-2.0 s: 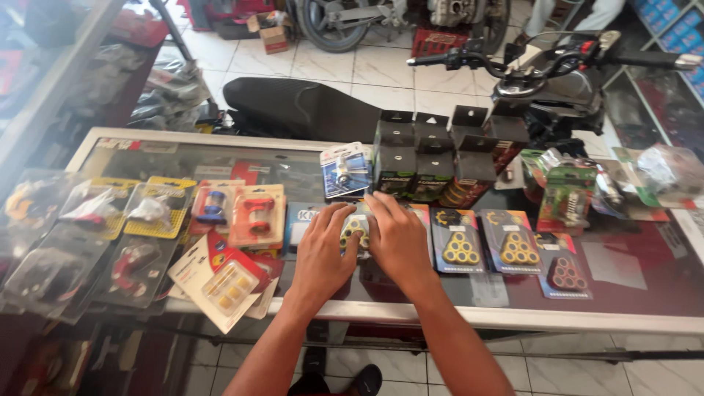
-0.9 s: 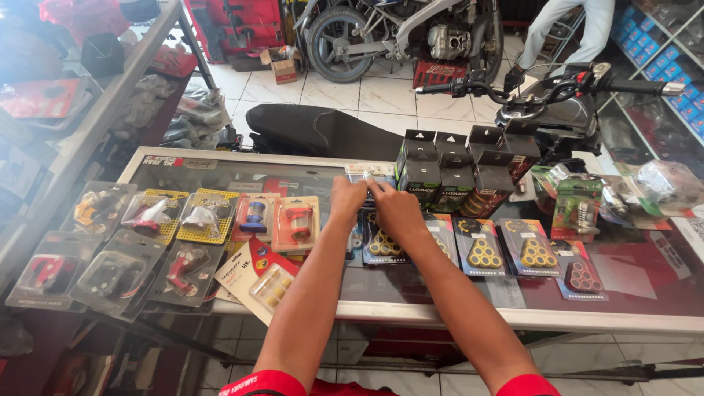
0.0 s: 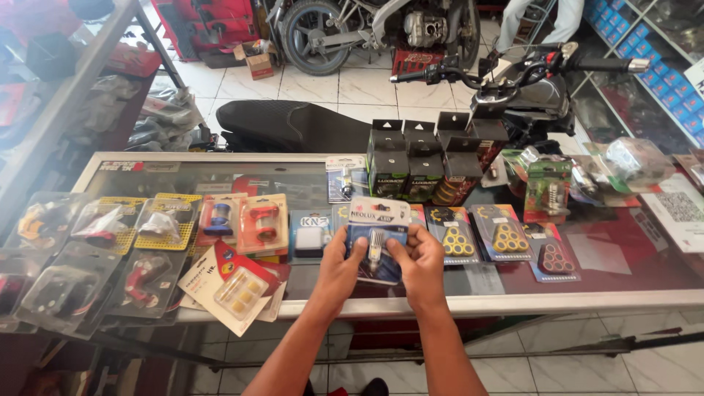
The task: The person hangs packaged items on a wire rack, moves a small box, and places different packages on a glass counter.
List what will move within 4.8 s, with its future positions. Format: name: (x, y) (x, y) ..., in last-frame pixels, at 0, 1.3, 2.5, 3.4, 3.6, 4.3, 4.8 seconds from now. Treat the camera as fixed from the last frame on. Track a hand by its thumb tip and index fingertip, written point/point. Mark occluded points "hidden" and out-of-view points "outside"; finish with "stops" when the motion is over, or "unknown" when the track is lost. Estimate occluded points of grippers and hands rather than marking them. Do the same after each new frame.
blue and white Neolux LED bulb pack: (376, 240) outside outside hidden hidden hidden hidden
left hand: (364, 239)/(367, 227) outside outside unknown
right hand: (389, 239)/(391, 232) outside outside unknown

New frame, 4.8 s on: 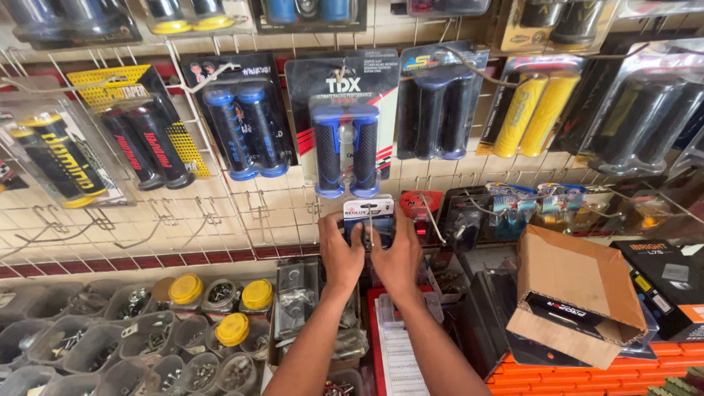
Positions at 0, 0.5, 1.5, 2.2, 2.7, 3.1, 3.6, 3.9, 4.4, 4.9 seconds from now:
left hand: (358, 224)/(344, 216) (357, 239)/(343, 224) (359, 266)/(348, 242) (364, 271)/(353, 246) (359, 281)/(349, 255) (327, 308)/(318, 281) (276, 362)/(256, 337) outside outside unknown
right hand: (372, 227)/(396, 201) (371, 241)/(396, 210) (370, 264)/(391, 233) (373, 266)/(393, 235) (368, 281)/(384, 250) (342, 307)/(346, 274) (290, 360)/(284, 324) outside/(253, 382) outside outside

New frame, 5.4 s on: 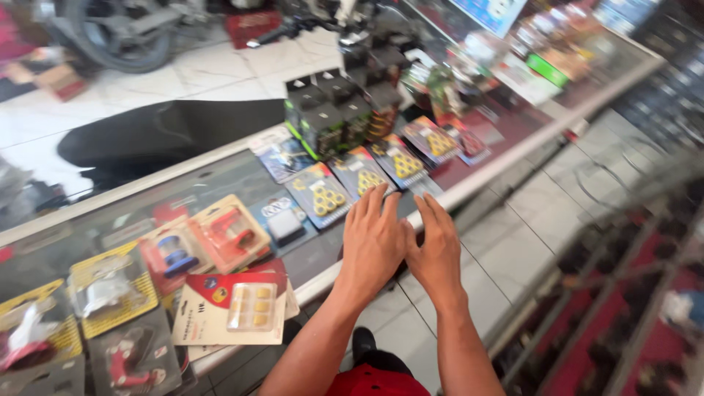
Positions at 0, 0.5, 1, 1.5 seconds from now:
left hand: (401, 223)/(394, 192) (311, 170)/(292, 162) (264, 152)/(247, 165) (261, 162)/(247, 168)
right hand: (406, 223)/(419, 198) (334, 190)/(328, 163) (284, 178)/(281, 167) (286, 172)/(280, 156)

